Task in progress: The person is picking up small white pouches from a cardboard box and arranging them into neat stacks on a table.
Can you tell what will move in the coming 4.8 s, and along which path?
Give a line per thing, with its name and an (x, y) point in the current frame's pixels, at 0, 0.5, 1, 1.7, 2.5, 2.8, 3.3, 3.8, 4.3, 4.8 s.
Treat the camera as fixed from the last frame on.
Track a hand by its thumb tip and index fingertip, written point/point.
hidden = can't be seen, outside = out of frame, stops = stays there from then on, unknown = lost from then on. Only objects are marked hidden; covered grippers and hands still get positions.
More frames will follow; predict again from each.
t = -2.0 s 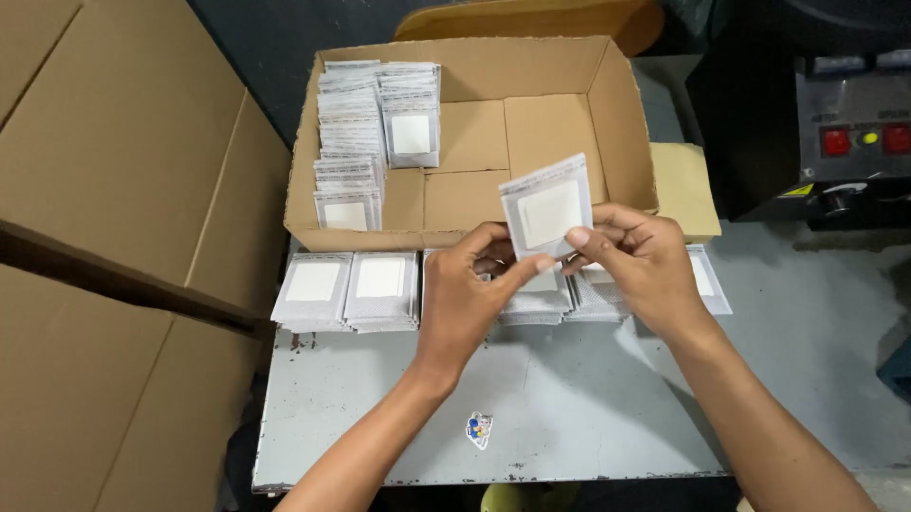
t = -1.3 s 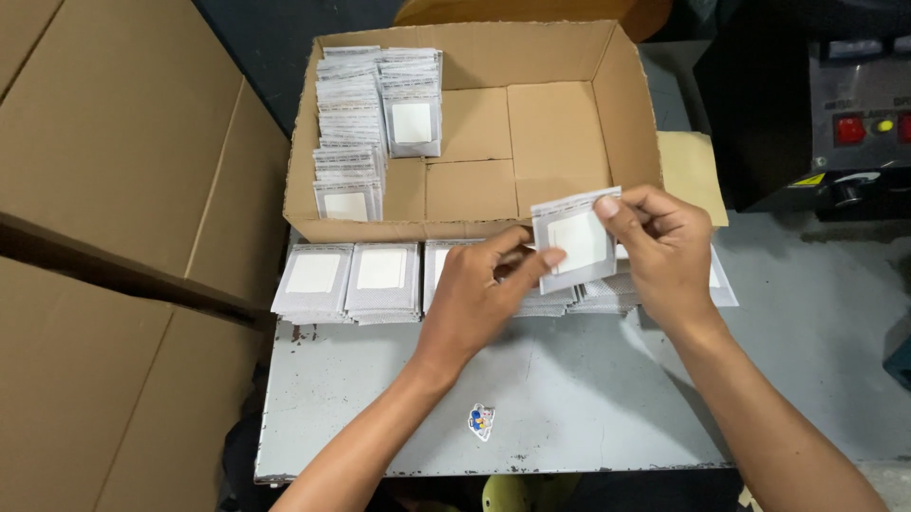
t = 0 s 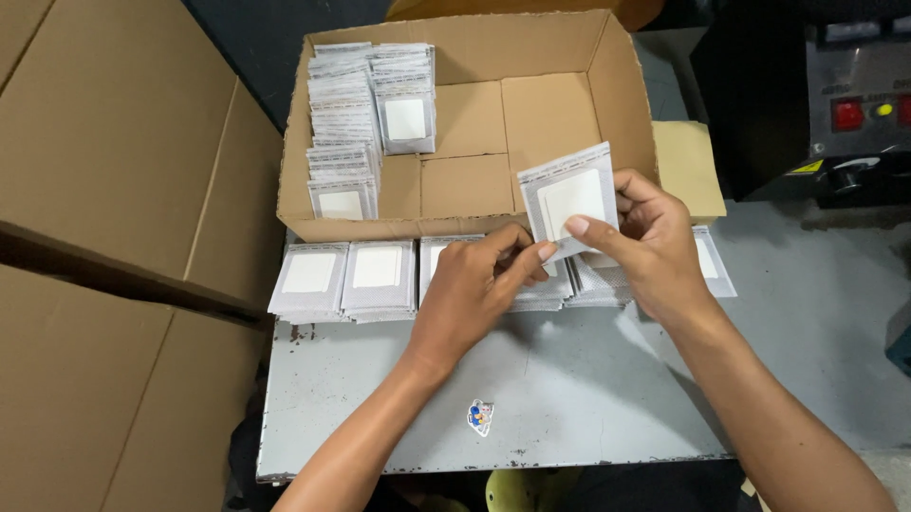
small white pouch: (571, 201) (555, 250) (556, 269) (547, 258) (553, 223) (548, 214) (548, 216) (573, 225) (573, 232) (563, 230)
left hand: (550, 248)/(537, 270) (528, 231)/(522, 257) (541, 233)/(532, 255) (514, 218)/(523, 239) (544, 250)/(525, 203) (535, 239)/(509, 193) (526, 232)/(510, 180) (548, 247)/(528, 199) (549, 254)/(529, 203) (535, 232)/(507, 190)
right hand: (565, 224)/(575, 198) (580, 231)/(562, 239) (558, 250)/(562, 189) (565, 229)/(568, 180) (594, 201)/(589, 159) (553, 244)/(581, 145) (565, 225)/(581, 150) (566, 222)/(573, 181) (564, 220)/(579, 177) (562, 233)/(570, 168)

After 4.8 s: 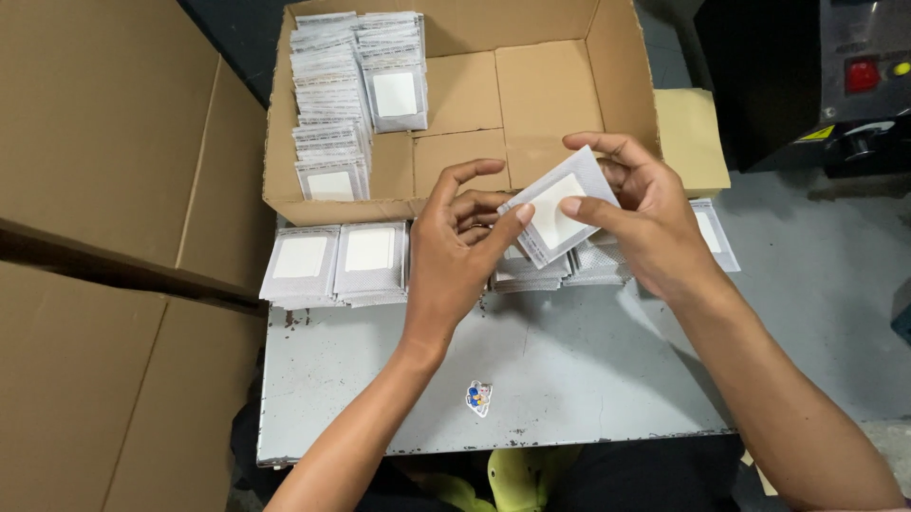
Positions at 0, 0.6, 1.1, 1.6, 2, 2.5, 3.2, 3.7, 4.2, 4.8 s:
small white pouch: (559, 208) (573, 206) (542, 202) (544, 195) (633, 144) (748, 229) (706, 241) (709, 242) (708, 241) (684, 255)
left hand: (529, 210)/(500, 166) (500, 181)/(509, 177) (523, 206)/(486, 152) (537, 221)/(493, 156) (530, 226)/(506, 175) (577, 272)/(574, 232) (594, 283)/(586, 241) (594, 278)/(585, 238) (579, 262)/(575, 225) (564, 253)/(565, 221)
right hand: (558, 210)/(567, 141) (556, 225)/(574, 202) (593, 214)/(564, 212) (560, 199)/(593, 133) (655, 152)/(690, 98) (774, 234)/(793, 209) (733, 239)/(734, 222) (749, 247)/(737, 223) (675, 292)/(707, 225) (683, 305)/(736, 212)

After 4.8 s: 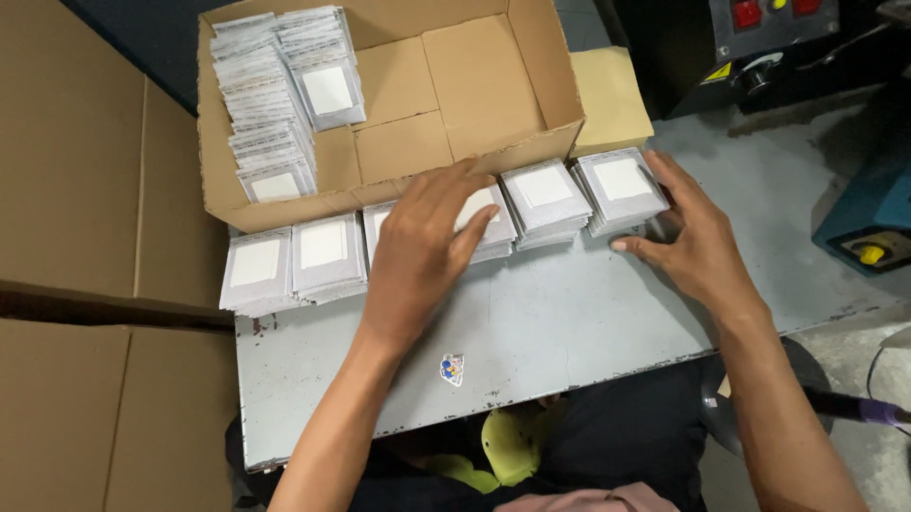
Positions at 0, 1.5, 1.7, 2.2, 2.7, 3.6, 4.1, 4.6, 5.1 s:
small white pouch: (329, 92) (329, 92) (329, 92) (327, 94) (340, 85) (461, 199) (490, 208) (502, 209) (497, 241)
left hand: (494, 210)/(489, 180) (205, 173)/(209, 150) (205, 174)/(210, 145) (227, 171)/(225, 152) (247, 170)/(232, 149) (415, 197)/(411, 197) (451, 189)/(454, 193) (449, 180)/(452, 184) (455, 184)/(464, 171)
right hand: (619, 247)/(650, 152) (386, 149)/(383, 126) (342, 133)/(342, 119) (309, 95)/(340, 90) (326, 83)/(344, 78) (462, 180)/(467, 161) (489, 180)/(493, 176) (552, 131)/(499, 157) (500, 208)/(490, 198)

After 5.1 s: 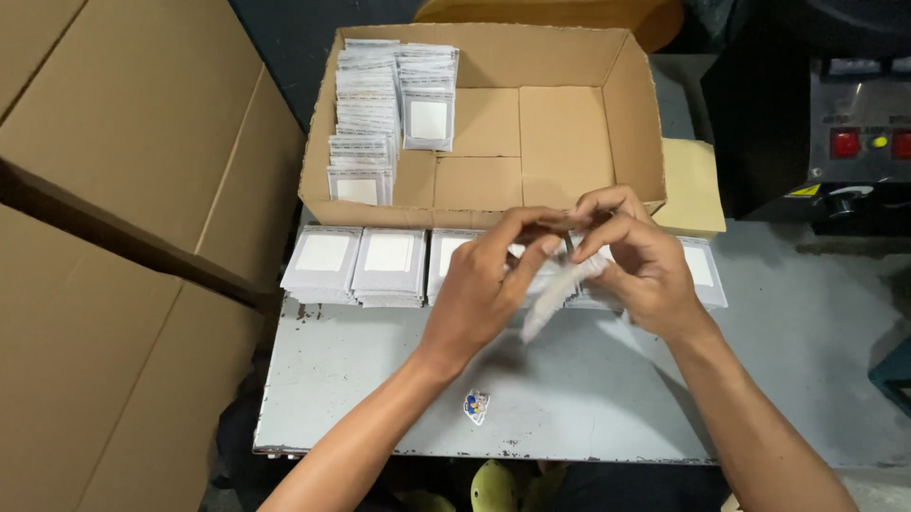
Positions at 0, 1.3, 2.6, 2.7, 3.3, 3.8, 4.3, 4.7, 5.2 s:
small white pouch: (558, 294) (567, 208) (567, 213) (568, 216) (582, 213) (578, 216) (586, 206) (585, 207) (584, 200)
left hand: (556, 235)/(560, 224) (564, 251)/(545, 223) (547, 229)/(542, 248) (538, 225)/(541, 256) (561, 246)/(550, 234) (563, 241)/(548, 230) (565, 245)/(548, 214) (562, 245)/(550, 220) (545, 226)/(555, 231)
right hand: (584, 266)/(573, 253) (573, 244)/(583, 210) (585, 223)/(584, 221) (596, 213)/(593, 225) (584, 230)/(591, 221) (580, 239)/(595, 217) (569, 246)/(584, 200) (566, 251)/(580, 204) (580, 228)/(586, 201)

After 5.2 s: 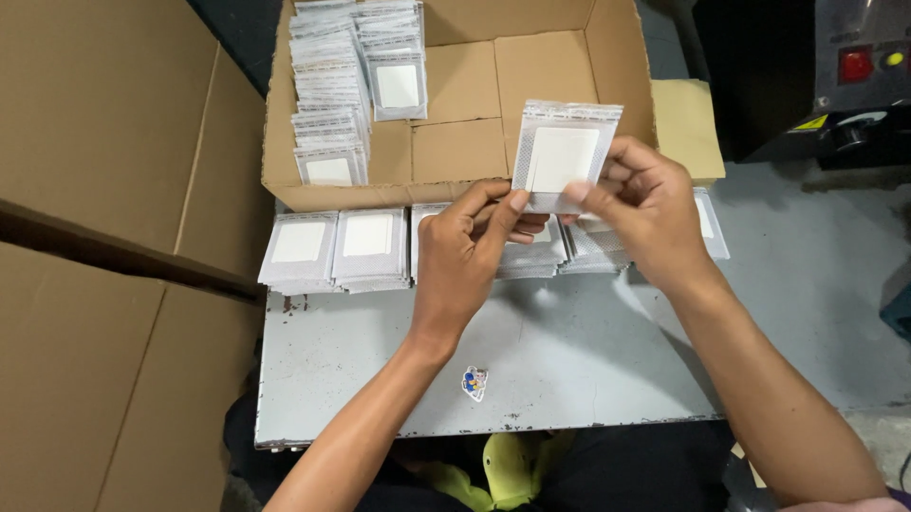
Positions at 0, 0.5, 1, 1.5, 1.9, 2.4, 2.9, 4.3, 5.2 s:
small white pouch: (564, 158) (567, 206) (556, 220) (552, 233) (552, 234) (547, 236) (546, 226) (565, 201) (563, 217)
left hand: (522, 192)/(535, 196) (514, 190)/(522, 163) (551, 218)/(511, 147) (532, 203)/(533, 207) (534, 202)/(532, 206) (529, 199)/(531, 216) (519, 190)/(524, 208) (493, 173)/(484, 147) (533, 201)/(504, 151)
right hand: (564, 190)/(569, 158) (562, 216)/(580, 187) (567, 197)/(582, 141) (559, 201)/(572, 149) (568, 185)/(572, 143) (565, 181)/(566, 142) (565, 188)/(577, 133) (563, 221)/(567, 170) (554, 204)/(557, 195)

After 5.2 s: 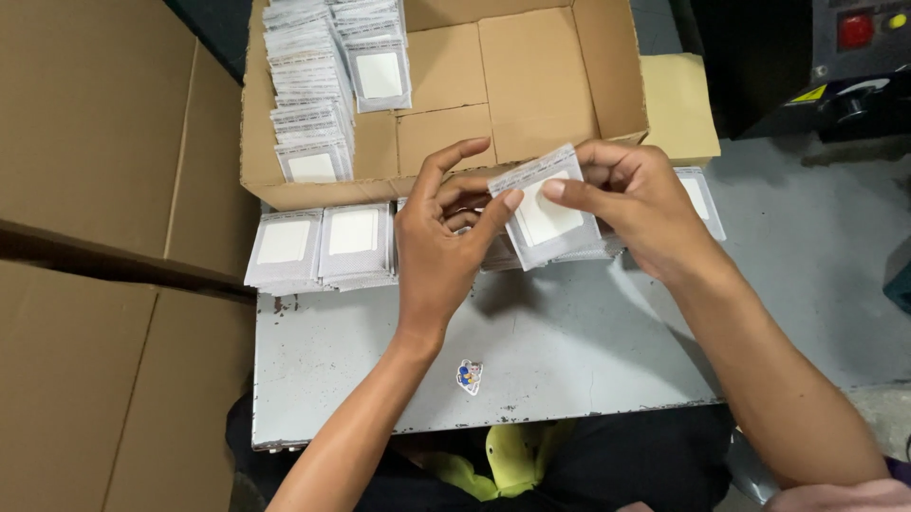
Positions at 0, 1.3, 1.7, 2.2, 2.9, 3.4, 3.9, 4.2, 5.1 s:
small white pouch: (547, 208) (692, 207) (680, 211) (676, 212) (651, 263) stops
small white pouch: (380, 77) (380, 77) (380, 77) (380, 77) (380, 77) (380, 77) (378, 75) (394, 55) (528, 132)
left hand: (515, 192)/(483, 140) (527, 215)/(519, 191) (524, 212)/(521, 192) (521, 212)/(519, 196) (342, 162)/(336, 133) (323, 164)/(317, 138) (324, 165)/(318, 147) (329, 163)/(318, 142) (479, 222)/(460, 157)
right hand: (537, 194)/(541, 184) (716, 204)/(757, 152) (701, 203)/(738, 165) (705, 202)/(717, 181) (488, 102)/(487, 87) (373, 85)/(394, 61) (363, 80)/(394, 72) (382, 60)/(393, 48) (543, 115)/(546, 109)

